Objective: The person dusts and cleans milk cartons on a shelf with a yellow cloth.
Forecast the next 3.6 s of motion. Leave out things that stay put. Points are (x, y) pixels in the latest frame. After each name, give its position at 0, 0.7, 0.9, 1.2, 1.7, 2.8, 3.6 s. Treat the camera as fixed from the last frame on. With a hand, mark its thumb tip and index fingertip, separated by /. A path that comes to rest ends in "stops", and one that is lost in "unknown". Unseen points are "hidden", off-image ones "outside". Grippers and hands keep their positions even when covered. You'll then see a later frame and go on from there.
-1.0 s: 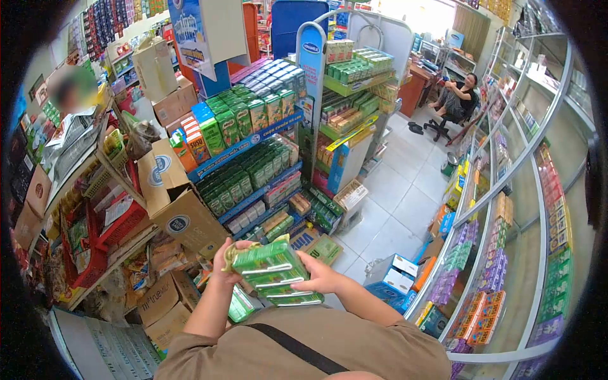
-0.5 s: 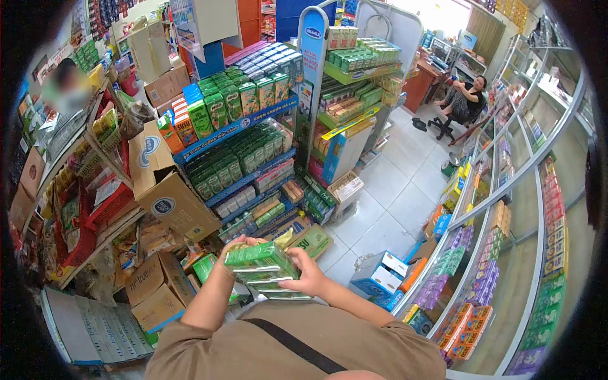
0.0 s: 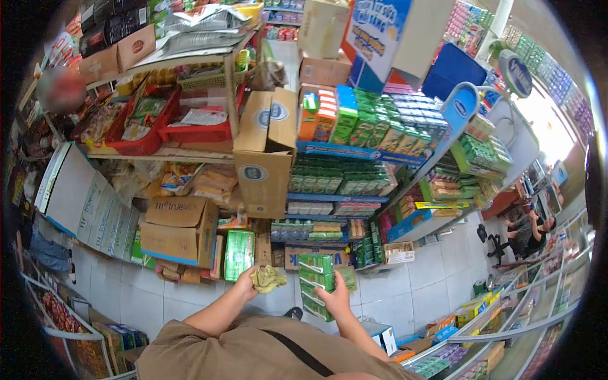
stack of green milk carton packs: (316, 286) (281, 262) (310, 257) (344, 222) (340, 170) (322, 168) (322, 168)
yellow cloth: (268, 278) (233, 229) (244, 227) (266, 229) (241, 245) (290, 227) (300, 253)
left hand: (257, 265)/(271, 268) (227, 213)/(236, 219) (239, 210)/(246, 217) (260, 212)/(268, 218) (228, 234)/(241, 233) (279, 221)/(285, 221) (183, 122)/(191, 113)
right hand: (316, 288)/(331, 271) (281, 270)/(293, 259) (308, 256)/(324, 252) (353, 224)/(360, 222) (344, 169)/(346, 175) (286, 235)/(284, 220) (300, 246)/(302, 242)

